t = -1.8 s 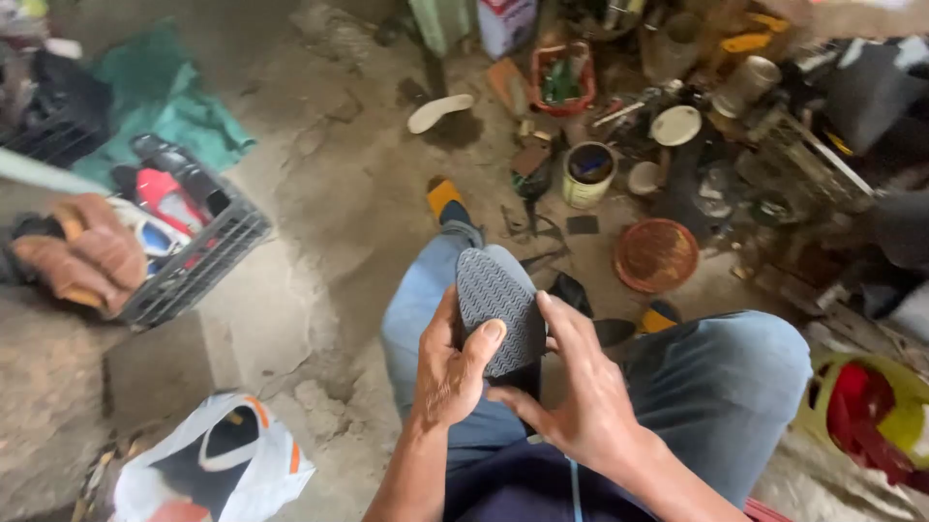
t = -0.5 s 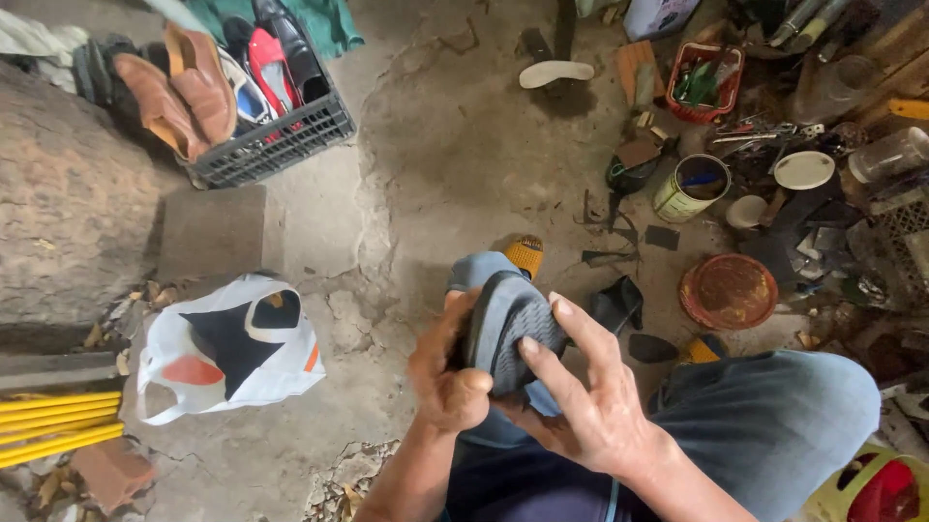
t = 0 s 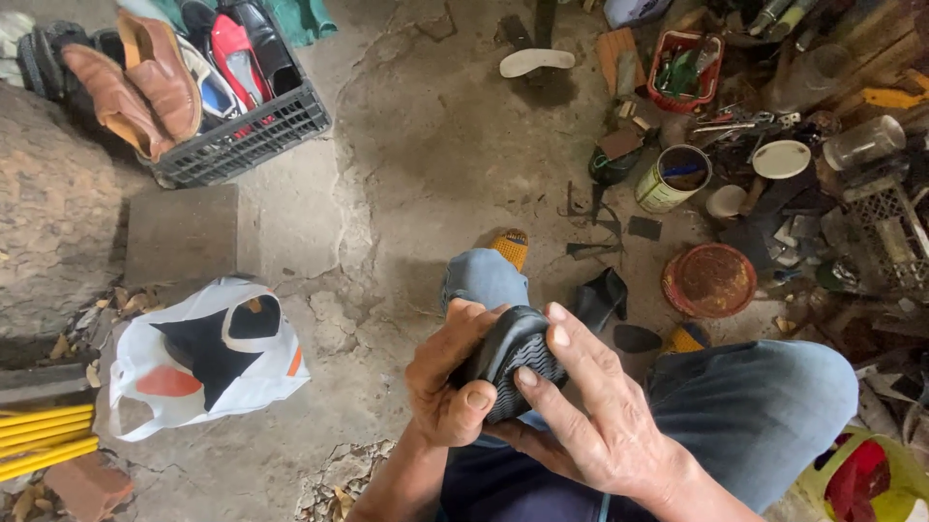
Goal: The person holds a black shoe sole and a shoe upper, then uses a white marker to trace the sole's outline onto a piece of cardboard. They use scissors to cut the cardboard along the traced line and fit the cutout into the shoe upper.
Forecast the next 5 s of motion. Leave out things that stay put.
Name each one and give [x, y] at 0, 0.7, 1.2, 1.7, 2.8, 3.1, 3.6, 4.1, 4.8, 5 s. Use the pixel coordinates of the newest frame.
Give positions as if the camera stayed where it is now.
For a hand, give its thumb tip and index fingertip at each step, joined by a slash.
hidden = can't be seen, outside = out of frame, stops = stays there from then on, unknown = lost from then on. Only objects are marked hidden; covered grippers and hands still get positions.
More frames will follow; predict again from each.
black heeled ankle boot: [496, 362] [558, 403] [583, 395] [617, 376] [644, 359] [650, 326] [640, 312] [627, 303] [619, 332] [627, 368]
black rubber half sole: [523, 365] [587, 412] [612, 404] [646, 382] [667, 361] [682, 314] [673, 299] [669, 268] [658, 317] [660, 365]
left hand: [486, 389]/[506, 316] [558, 426]/[583, 358] [582, 418]/[607, 351] [624, 399]/[636, 338] [654, 363]/[666, 309] [663, 311]/[670, 258] [652, 292]/[660, 250] [647, 258]/[662, 226] [614, 365]/[649, 276] [651, 415]/[667, 329]
right hand: [488, 423]/[527, 370] [529, 454]/[601, 416] [546, 444]/[619, 406] [567, 430]/[651, 391] [629, 407]/[679, 348] [659, 361]/[707, 285] [656, 349]/[704, 273] [651, 311]/[700, 233] [624, 364]/[678, 294] [628, 415]/[669, 366]

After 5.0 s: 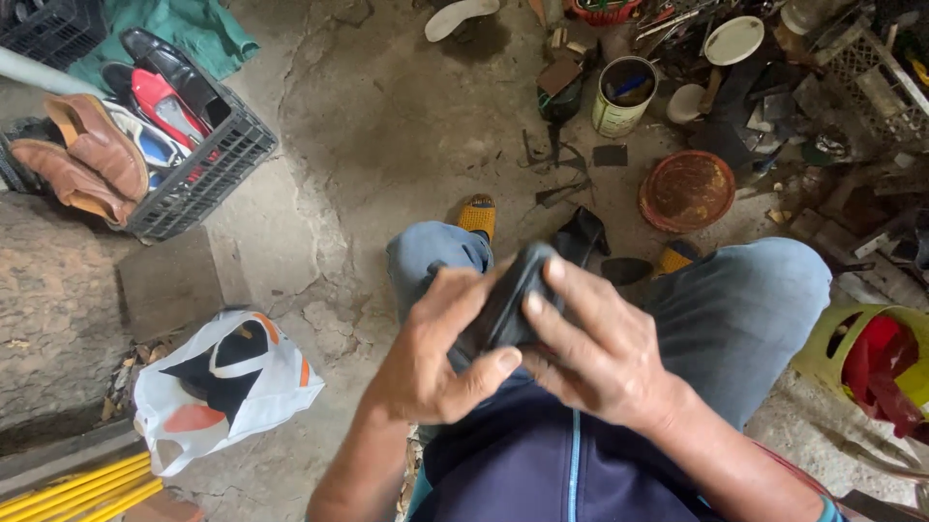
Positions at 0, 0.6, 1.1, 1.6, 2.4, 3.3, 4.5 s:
black heeled ankle boot: [493, 312] [483, 360] [443, 377] [411, 361] [435, 354] [453, 356] [455, 377]
black rubber half sole: [525, 302] [521, 387] [429, 434] [378, 422] [392, 357] [404, 315] [412, 369]
left hand: [511, 353]/[518, 264] [528, 412]/[509, 347] [435, 477]/[428, 386] [345, 436]/[356, 384] [341, 323]/[360, 311] [380, 264]/[387, 271] [381, 328]/[385, 306]
right hand: [521, 355]/[534, 300] [524, 401]/[512, 407] [461, 457]/[426, 477] [413, 435]/[449, 435] [436, 415]/[446, 327] [476, 334]/[454, 302] [480, 418]/[456, 361]

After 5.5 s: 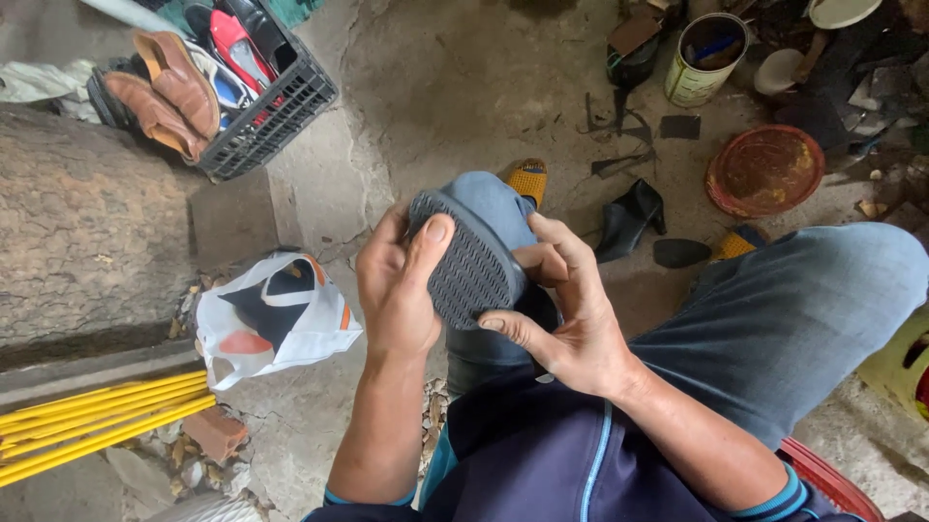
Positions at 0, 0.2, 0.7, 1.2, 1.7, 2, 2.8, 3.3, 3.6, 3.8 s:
black heeled ankle boot: [505, 287] [499, 288] [485, 281] [491, 286] [483, 279] [473, 282] [496, 277] [492, 217] [488, 208] [487, 204]
black rubber half sole: [464, 265] [461, 270] [447, 307] [445, 319] [465, 305] [476, 294] [518, 265] [512, 167] [505, 153] [500, 146]
left hand: [438, 219]/[442, 212] [426, 235]/[430, 219] [429, 296]/[430, 248] [428, 323]/[434, 264] [444, 292]/[439, 247] [481, 300]/[444, 259] [514, 292]/[499, 228] [452, 194]/[492, 118] [448, 178]/[477, 121] [438, 167]/[472, 118]
right hand: [487, 320]/[537, 215] [494, 330]/[528, 238] [492, 351]/[472, 342] [523, 384]/[476, 359] [503, 347]/[516, 315] [513, 341]/[501, 339] [509, 357]/[502, 282] [504, 234]/[482, 106] [488, 215]/[467, 86] [482, 207]/[457, 78]

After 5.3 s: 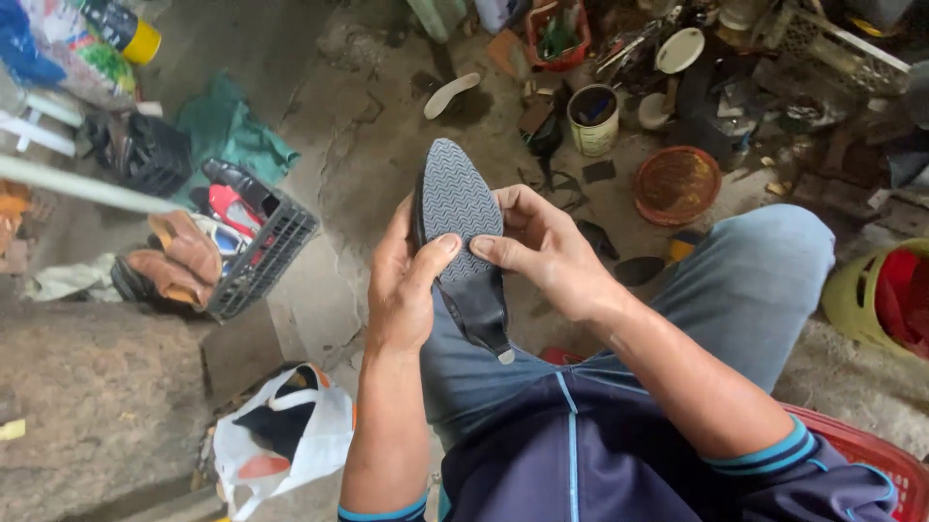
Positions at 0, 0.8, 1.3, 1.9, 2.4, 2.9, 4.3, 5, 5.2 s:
black heeled ankle boot: [467, 268] [511, 194] [536, 218] stops
black heeled ankle boot: [595, 239] [595, 239] [595, 239] [595, 239] [532, 219] [509, 218] [510, 239] [512, 296] [519, 292]
black rubber half sole: [459, 210] [591, 106] [632, 105] [668, 153] [673, 188] stops
black rubber half sole: [639, 270] [639, 270] [639, 270] [639, 270] [639, 270] [636, 276] [557, 194] [562, 269] [563, 241]
left hand: [455, 237]/[439, 179] [510, 212]/[499, 208] [525, 221]/[519, 204] [578, 313]/[569, 302] [521, 225]/[517, 220] [479, 203]/[487, 223] [465, 186]/[481, 204] [475, 246]/[507, 247] [477, 244]/[523, 238]
right hand: [472, 242]/[470, 213] [588, 109]/[594, 110] [640, 114]/[643, 108] [681, 156]/[687, 159] [648, 253]/[661, 253] [643, 296]/[638, 260] [559, 194]/[561, 197] [563, 282]/[557, 267] [585, 250]/[570, 232]

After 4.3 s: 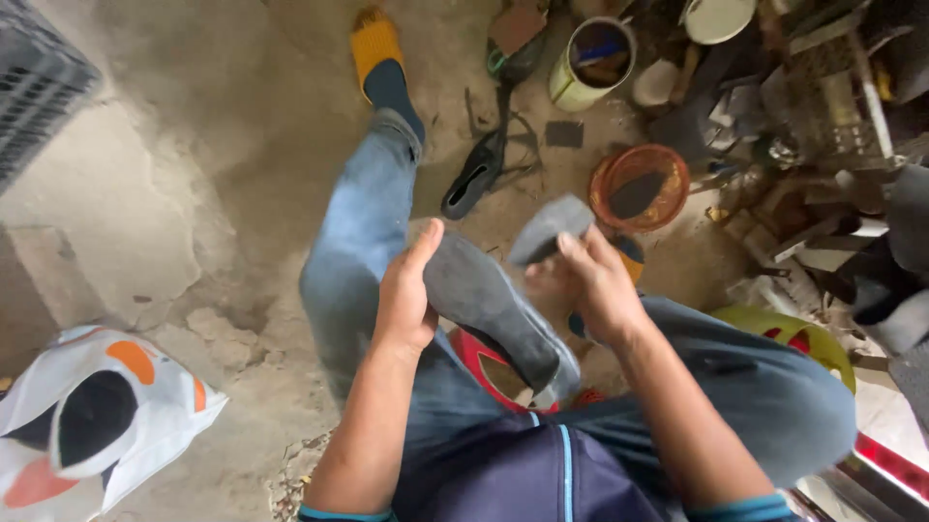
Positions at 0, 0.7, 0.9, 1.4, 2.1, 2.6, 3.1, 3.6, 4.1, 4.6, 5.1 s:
black heeled ankle boot: [491, 312] [486, 407] [519, 456] outside outside outside outside outside outside outside outside
black rubber half sole: [550, 229] [567, 406] [650, 513] outside outside [613, 518] outside outside outside outside [623, 518]
left hand: [440, 218]/[458, 250] [459, 363]/[494, 345] [487, 420]/[551, 405] outside/[591, 507] outside [559, 502]/[597, 438] outside/[613, 485] outside outside outside/[612, 509] [596, 505]/[634, 467]
right hand: [557, 238]/[552, 230] [567, 427]/[561, 400] outside/[663, 499] outside outside outside/[649, 493] outside outside outside outside outside/[633, 463]

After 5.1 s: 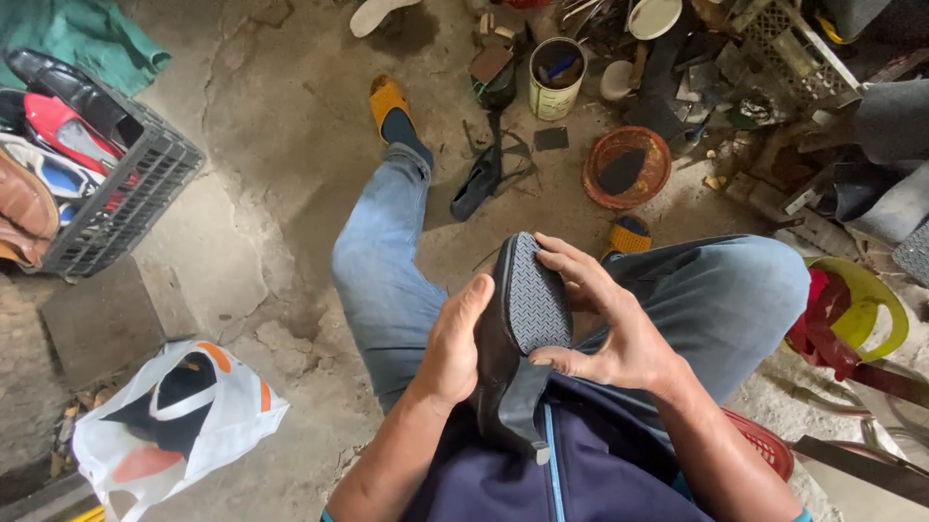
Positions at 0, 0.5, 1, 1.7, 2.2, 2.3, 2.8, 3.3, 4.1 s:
black heeled ankle boot: [514, 341] [494, 319] [476, 314] [478, 297] [476, 298] [476, 298] [486, 298] [473, 290] [471, 227]
black rubber half sole: [536, 296] [491, 275] [467, 271] [456, 261] [459, 262] [461, 263] [475, 262] [500, 269] [595, 187]
left hand: [497, 266]/[537, 254] [500, 292]/[492, 256] [468, 291]/[456, 248] [459, 276]/[442, 239] [461, 277]/[443, 242] [463, 276]/[444, 240] [486, 282]/[457, 231] [500, 289]/[469, 233] [467, 191]/[469, 188]
right hand: [535, 370]/[540, 256] [593, 319]/[566, 220] [557, 323]/[534, 269] [500, 330]/[495, 282] [496, 317]/[494, 290] [495, 316]/[493, 290] [498, 310]/[514, 256] [498, 298]/[515, 280] [597, 195]/[612, 192]

